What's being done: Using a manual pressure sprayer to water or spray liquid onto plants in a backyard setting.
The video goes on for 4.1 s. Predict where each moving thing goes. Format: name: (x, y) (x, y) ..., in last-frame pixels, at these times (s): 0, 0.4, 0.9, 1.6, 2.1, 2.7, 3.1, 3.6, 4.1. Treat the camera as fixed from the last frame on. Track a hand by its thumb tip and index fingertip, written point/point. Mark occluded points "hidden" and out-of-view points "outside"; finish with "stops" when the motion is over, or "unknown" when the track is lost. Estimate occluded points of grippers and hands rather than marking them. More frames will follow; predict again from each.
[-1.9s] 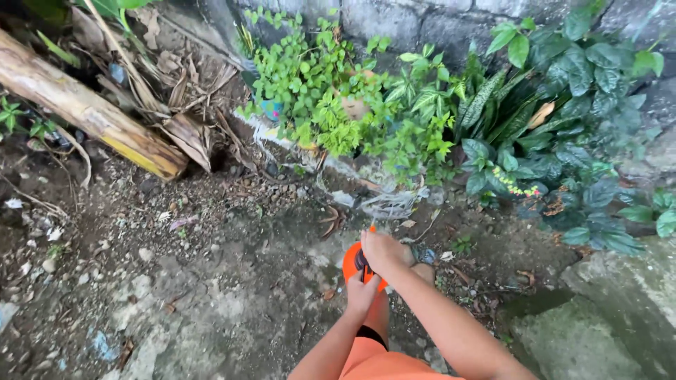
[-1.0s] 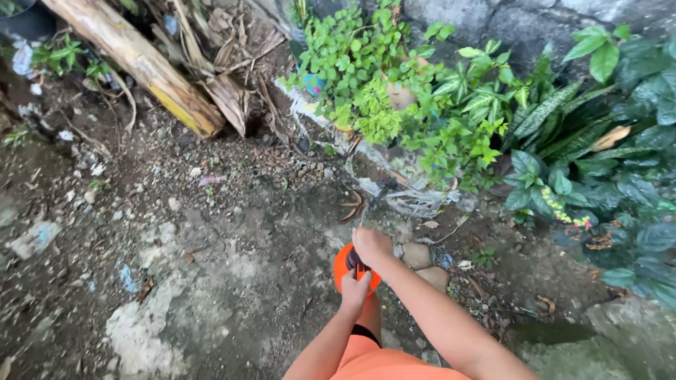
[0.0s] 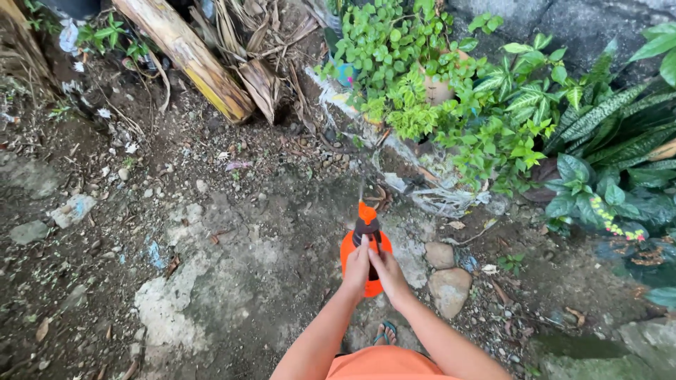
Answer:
orange pump pressure sprayer: (365, 253) (362, 238) (325, 213) (367, 261) (365, 258) (372, 262) (392, 260) (387, 272) (402, 253)
left hand: (364, 239)/(377, 252) (362, 226)/(375, 237) (345, 226)/(350, 224) (378, 263)/(379, 266) (383, 258)/(384, 254) (386, 277)/(387, 271) (387, 291)/(391, 279) (388, 294)/(390, 289) (400, 291)/(405, 280)
right hand: (372, 252)/(366, 254) (369, 223)/(363, 229) (349, 210)/(342, 218) (377, 252)/(371, 253) (374, 245)/(367, 251) (381, 253)/(369, 256) (391, 263)/(388, 260) (388, 271)/(379, 274) (399, 263)/(394, 257)

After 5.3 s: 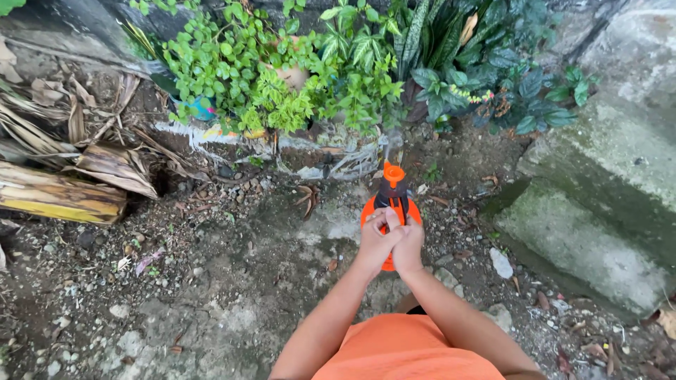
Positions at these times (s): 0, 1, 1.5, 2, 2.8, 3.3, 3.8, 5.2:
orange pump pressure sprayer: (391, 211) (346, 219) (353, 220) (368, 212) (393, 206) (436, 220) (475, 201) (522, 162)
left hand: (403, 230)/(401, 224) (365, 244)/(360, 237) (370, 240)/(367, 231) (384, 235)/(381, 227) (410, 228)/(406, 220) (453, 238)/(447, 235) (501, 231)/(491, 225) (538, 195)/(533, 186)
right hand: (392, 211)/(385, 216) (349, 227)/(341, 228) (355, 224)/(348, 224) (372, 217)/(366, 218) (395, 209)/(391, 210) (435, 223)/(426, 226) (477, 213)/(467, 215) (521, 170)/(506, 172)

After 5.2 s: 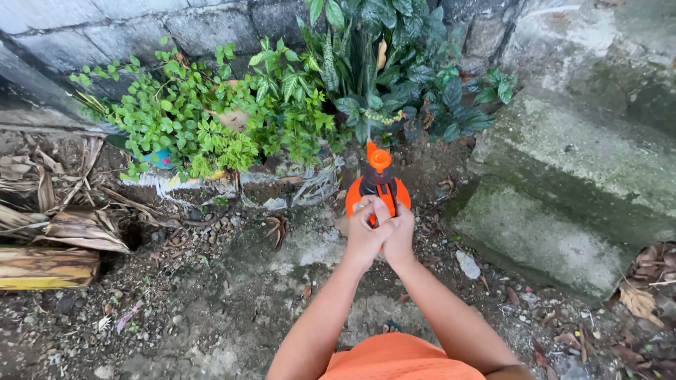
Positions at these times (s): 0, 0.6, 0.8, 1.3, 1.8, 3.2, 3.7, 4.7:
orange pump pressure sprayer: (378, 194) (401, 222) (406, 217) (455, 232) (418, 229) (220, 243) (167, 241) (166, 184)
left hand: (395, 223)/(391, 215) (416, 242)/(414, 235) (421, 244)/(416, 233) (460, 259)/(463, 251) (429, 254)/(428, 246) (247, 254)/(242, 251) (190, 250)/(188, 247) (184, 185)/(184, 187)
right hand: (377, 203)/(369, 204) (401, 226)/(398, 231) (407, 224)/(400, 227) (451, 235)/(444, 236) (417, 235)/(411, 235) (228, 245)/(229, 251) (178, 243)/(184, 249) (177, 186)/(180, 193)

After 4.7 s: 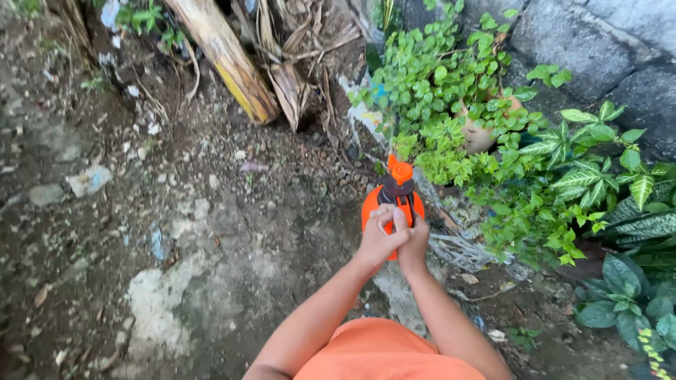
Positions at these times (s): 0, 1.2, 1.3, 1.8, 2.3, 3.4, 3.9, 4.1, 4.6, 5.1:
orange pump pressure sprayer: (394, 204) (424, 225) (426, 222) (420, 217) (417, 221) (404, 218) (398, 228) (396, 229) (396, 232) (403, 232)
left hand: (410, 233)/(405, 227) (438, 224)/(429, 224) (437, 223)/(429, 222) (427, 220)/(419, 220) (425, 222)/(416, 220) (416, 221)/(405, 225) (401, 213)/(405, 228) (400, 216)/(405, 228) (394, 224)/(404, 232) (396, 227)/(403, 242)
right hand: (399, 212)/(391, 216) (430, 156)/(437, 164) (433, 149)/(438, 161) (429, 123)/(437, 139) (421, 152)/(424, 167) (414, 122)/(419, 136) (397, 137)/(405, 147) (396, 141)/(403, 152) (385, 150)/(398, 165) (388, 154)/(401, 169)

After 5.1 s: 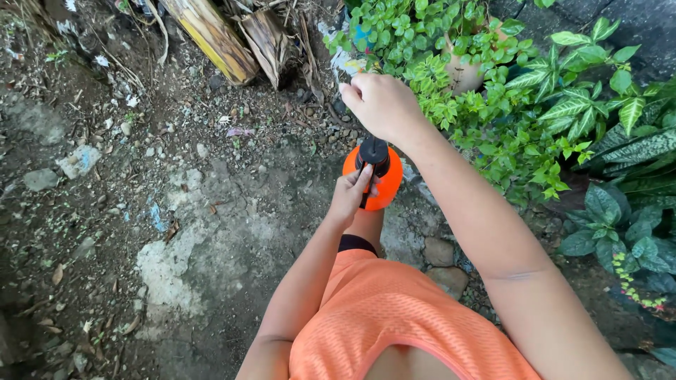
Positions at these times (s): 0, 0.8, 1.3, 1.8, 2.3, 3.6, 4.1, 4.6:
orange pump pressure sprayer: (372, 171) (358, 185) (343, 187) (330, 179) (327, 182) (333, 194) stops
left hand: (369, 169)/(378, 183) (373, 188)/(365, 185) (355, 185)/(347, 186) (344, 180)/(340, 180) (341, 180)/(336, 180) (346, 189)/(340, 188) (347, 192)/(342, 193) (351, 188)/(345, 189)
right hand: (343, 87)/(361, 103) (331, 108)/(347, 127) (304, 108)/(321, 124) (276, 94)/(299, 109) (281, 114)/(300, 127) (295, 132)/(311, 143) (304, 143)/(318, 155) (303, 135)/(319, 147)

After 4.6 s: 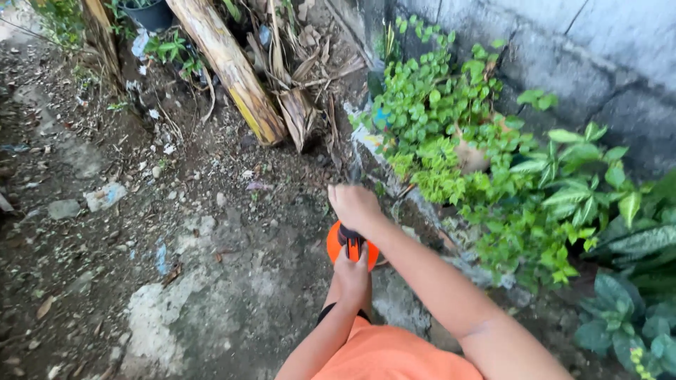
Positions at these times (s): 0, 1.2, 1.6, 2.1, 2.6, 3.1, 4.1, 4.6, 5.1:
orange pump pressure sprayer: (352, 243) (352, 251) (333, 231) (299, 245) (163, 328) (131, 374) (149, 315) (126, 360) outside
left hand: (366, 243)/(359, 244) (362, 250)/(356, 251) (338, 223)/(335, 227) (301, 234)/(300, 233) (185, 307)/(185, 309) (149, 349)/(145, 351) (158, 305)/(156, 303) (140, 343)/(137, 342) (141, 379)/(137, 378)
right hand: (329, 188)/(341, 201) (330, 195)/(343, 204) (371, 221)/(374, 230) (309, 229)/(304, 234) (174, 320)/(178, 314) (133, 368)/(132, 364) (150, 317)/(150, 314) (128, 358)/(128, 354) outside

